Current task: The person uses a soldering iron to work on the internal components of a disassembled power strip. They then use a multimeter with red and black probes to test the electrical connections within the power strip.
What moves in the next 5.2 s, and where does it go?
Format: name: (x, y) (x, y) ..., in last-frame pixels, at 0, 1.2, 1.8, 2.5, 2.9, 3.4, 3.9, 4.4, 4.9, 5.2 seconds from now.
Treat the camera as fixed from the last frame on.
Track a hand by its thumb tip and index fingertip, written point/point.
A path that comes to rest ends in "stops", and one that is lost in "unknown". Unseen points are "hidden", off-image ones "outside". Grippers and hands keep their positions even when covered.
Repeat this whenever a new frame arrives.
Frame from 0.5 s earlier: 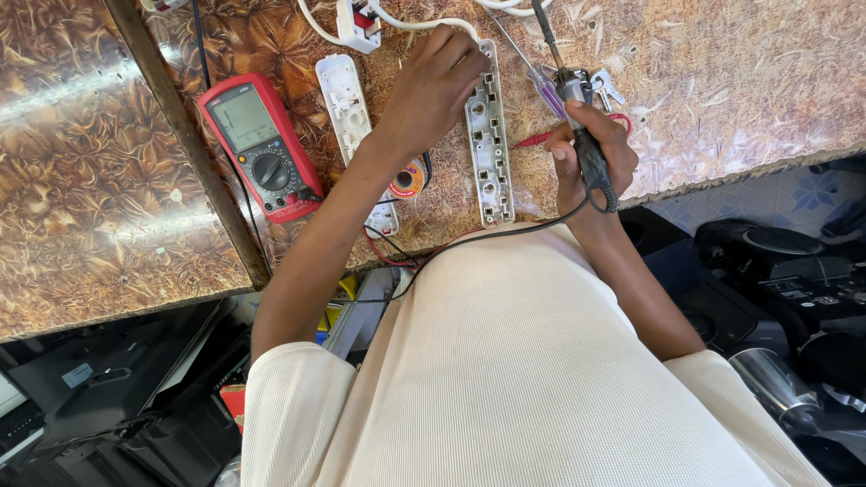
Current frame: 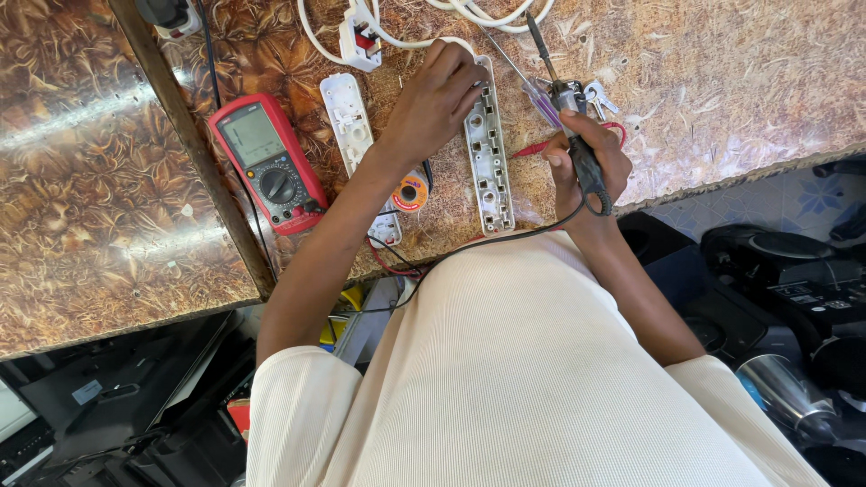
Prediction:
black soldering iron: (572, 129) (573, 145) (560, 150) (532, 139) (529, 139) (531, 139) (537, 131) (539, 136) (538, 129) (541, 123)
left hand: (484, 91)/(484, 86) (435, 114)/(474, 96) (456, 115)/(475, 81) (465, 110)/(477, 82) (476, 94)/(477, 93) (474, 93)/(470, 96) (475, 92)/(472, 95) (474, 95)/(470, 96) (475, 97)/(470, 95) (478, 93)/(476, 93)
right hand: (559, 160)/(568, 125) (564, 174)/(569, 142) (553, 173)/(551, 151) (526, 160)/(525, 139) (522, 161)/(520, 142) (526, 161)/(523, 140) (536, 149)/(528, 133) (536, 153)/(534, 135) (536, 140)/(528, 128) (539, 131)/(528, 122)

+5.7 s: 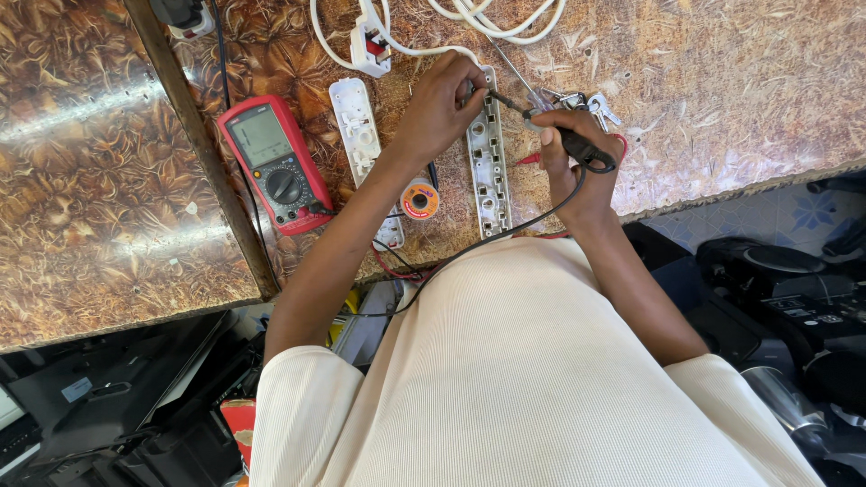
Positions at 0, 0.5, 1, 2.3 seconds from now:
black soldering iron: (549, 129) (556, 137) (566, 137) (615, 151)
orange solder wire spool: (421, 200) (421, 200) (421, 200) (405, 176)
left hand: (485, 100)/(482, 100) (480, 102)/(478, 105) (479, 100)/(476, 103) (436, 200)/(416, 174)
right hand: (548, 136)/(538, 129) (552, 146)/(546, 135) (564, 150)/(557, 134) (637, 157)/(610, 147)

